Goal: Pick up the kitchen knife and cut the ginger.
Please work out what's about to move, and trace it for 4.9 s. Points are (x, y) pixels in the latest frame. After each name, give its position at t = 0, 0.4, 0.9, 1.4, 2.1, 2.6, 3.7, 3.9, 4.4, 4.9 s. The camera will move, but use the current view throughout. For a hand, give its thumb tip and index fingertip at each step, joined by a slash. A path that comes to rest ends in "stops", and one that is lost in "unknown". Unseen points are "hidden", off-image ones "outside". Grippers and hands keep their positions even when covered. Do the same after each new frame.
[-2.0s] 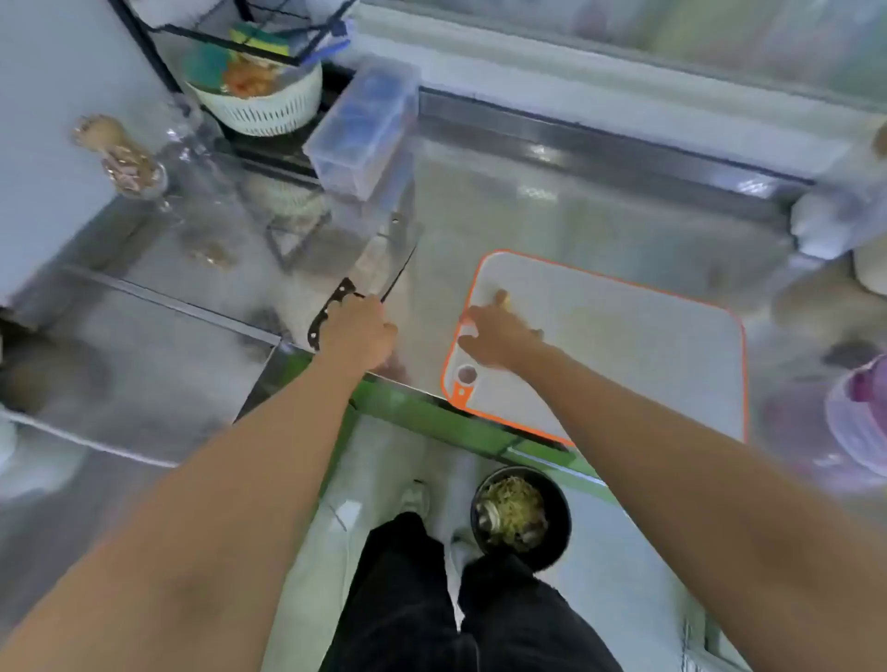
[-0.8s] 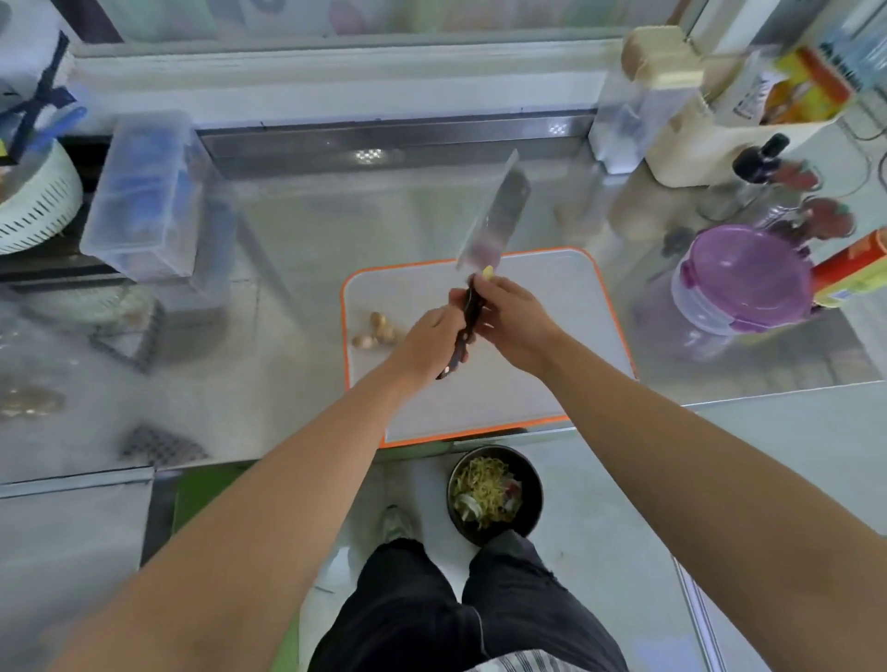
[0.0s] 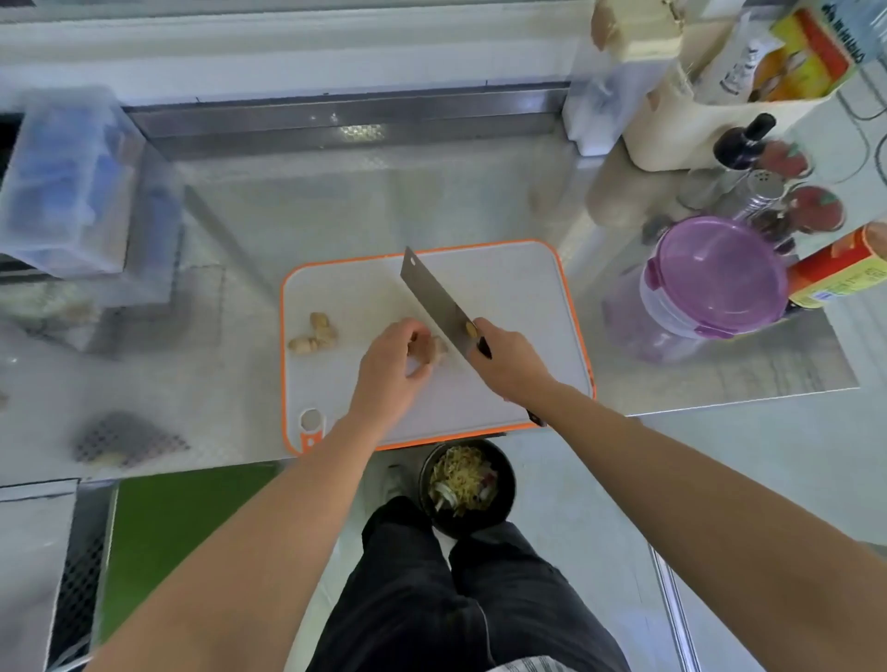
left hand: (430, 364)/(428, 339) (442, 350)/(431, 330) (444, 340)/(430, 321) (446, 338)/(432, 319) (439, 334)/(433, 323) (447, 336)/(440, 328) (439, 337)/(436, 358) (439, 336)/(437, 358) (442, 334)/(432, 338) (440, 327)/(428, 345)
right hand: (474, 345)/(476, 342) (478, 347)/(483, 354) (496, 353)/(499, 352) (497, 351)/(499, 352) (498, 347)/(502, 353) (483, 353)/(486, 356) (486, 347)/(475, 333) (484, 346)/(470, 328) (482, 348)/(479, 347) (479, 356)/(487, 361)

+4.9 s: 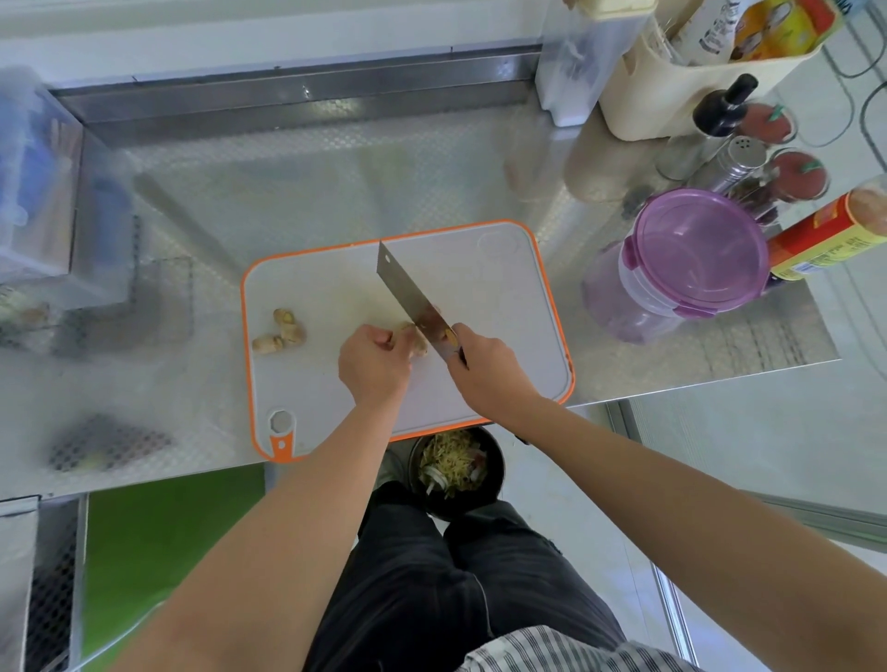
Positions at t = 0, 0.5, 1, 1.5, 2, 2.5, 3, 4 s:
cleaver with black handle: (432, 321) (434, 327) (424, 324) (430, 330) (426, 337) (432, 327) (424, 343) (421, 329)
large ginger chunk: (409, 339) (411, 340) (409, 342) (396, 346) (397, 347) (391, 350) (392, 356) (355, 368)
ginger trimmings: (432, 314) (432, 314) (432, 314) (432, 314) (432, 314) (432, 314) (432, 314) (409, 340)
left hand: (410, 320)/(400, 339) (407, 327)/(399, 340) (405, 331)/(397, 339) (409, 340)/(396, 341) (404, 338)/(400, 344) (399, 337)/(384, 366) (394, 338)/(374, 376) (346, 356)/(337, 371)
right hand: (451, 349)/(459, 354) (463, 355)/(467, 359) (449, 354)/(454, 355) (464, 358)/(467, 364) (461, 361)/(462, 364) (458, 356)/(458, 361) (456, 369)/(460, 375) (449, 360)/(451, 356)

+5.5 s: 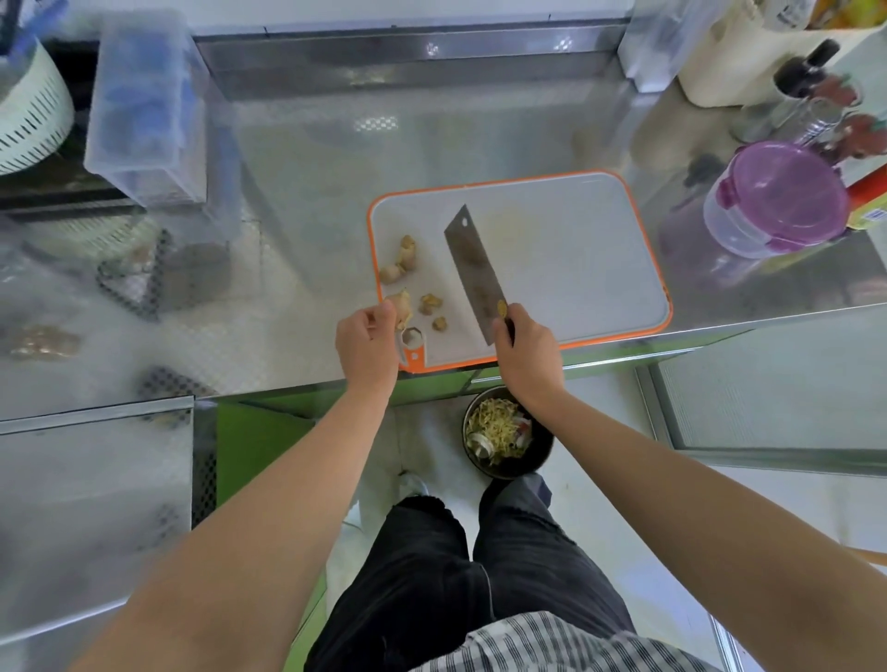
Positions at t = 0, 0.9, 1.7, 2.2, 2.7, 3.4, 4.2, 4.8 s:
cleaver with black handle: (485, 294) (617, 226) (589, 232) (545, 262) (537, 273) (534, 275) (549, 246) (488, 303)
large ginger chunk: (398, 309) (535, 238) (520, 249) (480, 281) (479, 292) (478, 293) (457, 290) (426, 311)
left hand: (386, 297)/(400, 320) (537, 232)/(517, 236) (520, 262)/(502, 246) (483, 296)/(461, 281) (483, 305)/(465, 293) (490, 284)/(468, 299) (461, 286)/(442, 293) (423, 311)/(406, 320)
right hand: (501, 319)/(507, 335) (629, 245)/(633, 239) (617, 255)/(619, 254) (578, 278)/(573, 284) (568, 290)/(574, 295) (569, 288)/(572, 293) (571, 268)/(578, 273) (524, 326)/(525, 326)

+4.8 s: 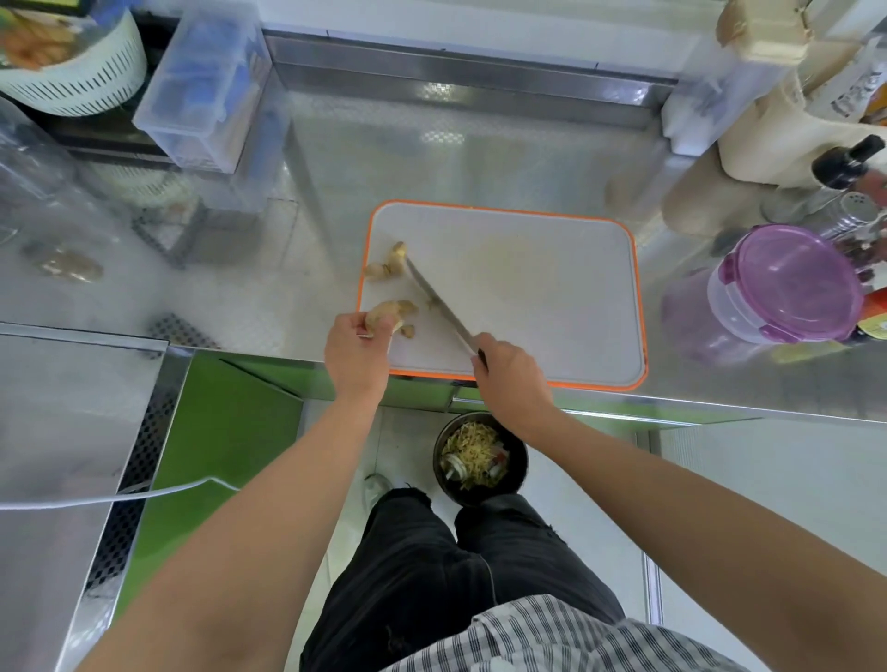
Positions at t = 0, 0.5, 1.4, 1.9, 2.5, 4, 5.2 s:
cleaver with black handle: (452, 320) (535, 289) (564, 278) (563, 274) (572, 308) (557, 321) (556, 321)
large ginger chunk: (391, 314) (423, 304) (500, 267) stops
small ginger piece: (394, 266) (394, 266) (451, 263) (486, 262) (527, 314) (528, 319) (522, 321)
left hand: (387, 313)/(372, 318) (428, 299)/(412, 305) (395, 270)/(380, 259) (491, 274)/(484, 255) (541, 317)/(536, 306) (540, 310)/(531, 313) (534, 310)/(528, 309)
right hand: (481, 351)/(484, 352) (539, 315)/(540, 322) (575, 297)/(586, 287) (578, 293)/(582, 283) (586, 341)/(587, 315) (573, 356)/(572, 342) (571, 350)/(571, 338)

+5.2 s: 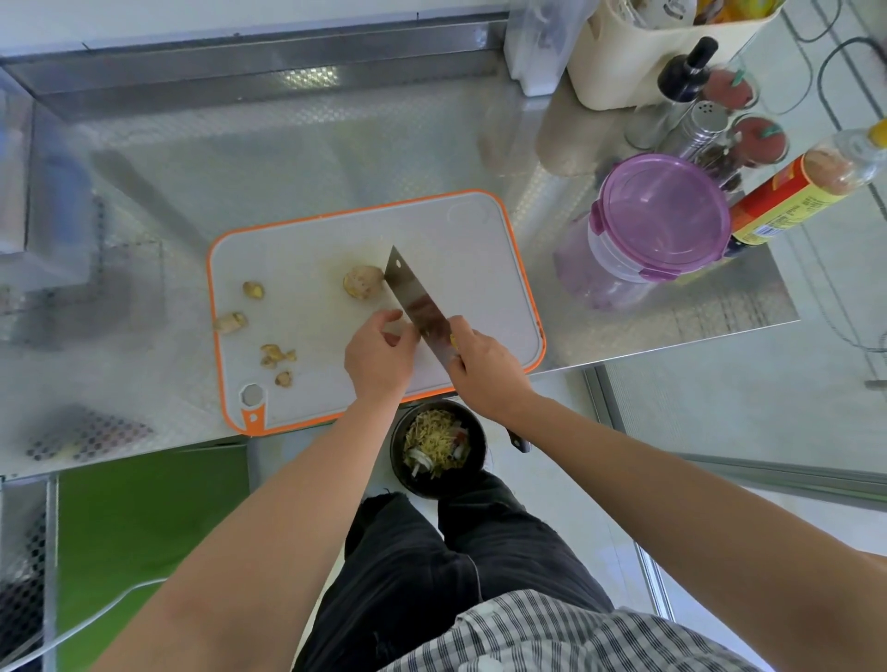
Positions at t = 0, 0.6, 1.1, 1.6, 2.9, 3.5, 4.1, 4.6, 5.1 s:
cleaver with black handle: (434, 327) (435, 318) (432, 335) (439, 335) (464, 323) (452, 363) (392, 401) (351, 409) (400, 353)
small ginger piece: (403, 333) (399, 335) (407, 344) (411, 343) (409, 341) (331, 365) (256, 393) (245, 395) (303, 354)
left hand: (411, 318)/(408, 316) (403, 322)/(404, 316) (412, 327)/(412, 361) (418, 326)/(415, 354) (413, 338)/(407, 332) (341, 363)/(334, 364) (265, 388)/(266, 405) (254, 389)/(257, 396) (312, 352)/(307, 345)
right hand: (457, 353)/(454, 340) (459, 347)/(455, 336) (451, 361)/(447, 347) (457, 361)/(455, 349) (487, 356)/(478, 335) (456, 381)/(462, 381) (398, 422)/(405, 404) (358, 429)/(364, 426) (412, 369)/(416, 385)

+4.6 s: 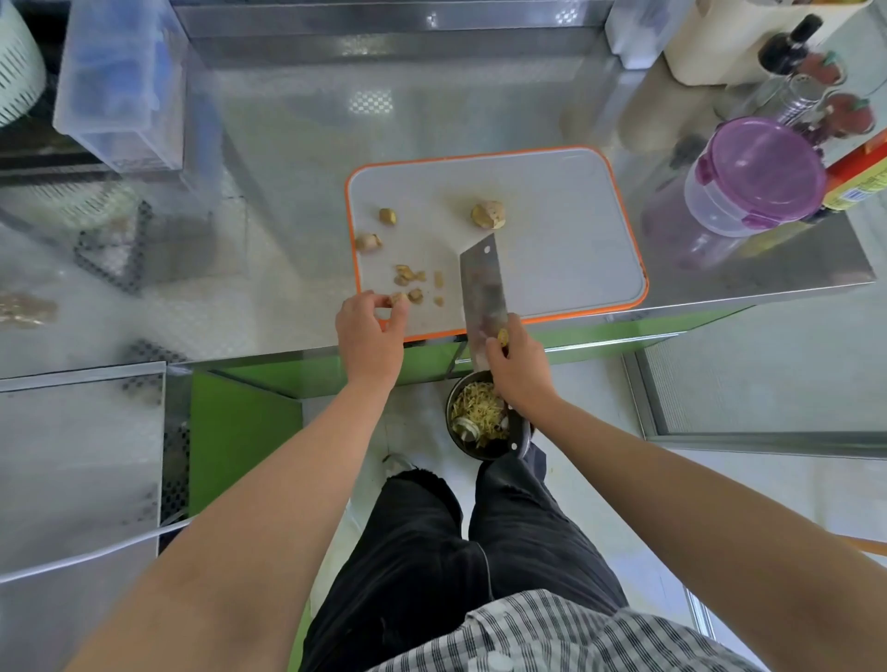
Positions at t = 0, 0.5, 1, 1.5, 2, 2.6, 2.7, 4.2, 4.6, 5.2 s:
cleaver with black handle: (486, 319) (540, 267) (536, 227) (529, 220) (543, 225) (573, 268) (575, 269) (559, 270) stops
small ginger piece: (391, 301) (445, 268) (461, 213) stops
small round ginger piece: (388, 216) (388, 216) (388, 216) (398, 225) (469, 255) (519, 272) stops
left hand: (400, 296)/(394, 307) (451, 267)/(444, 262) (456, 216)/(455, 203) (393, 231)/(393, 221) (475, 261)/(466, 253) (526, 278)/(522, 260) (531, 276)/(521, 260) (530, 271)/(526, 271) (521, 275)/(523, 272) (518, 278)/(525, 271)
right hand: (494, 335)/(496, 335) (547, 284)/(555, 295) (543, 238)/(546, 242) (537, 233)/(531, 232) (548, 241)/(555, 247) (587, 286)/(591, 288) (588, 289)/(599, 292) (574, 291)/(581, 292) (584, 291)/(592, 291) (582, 288)/(588, 290)

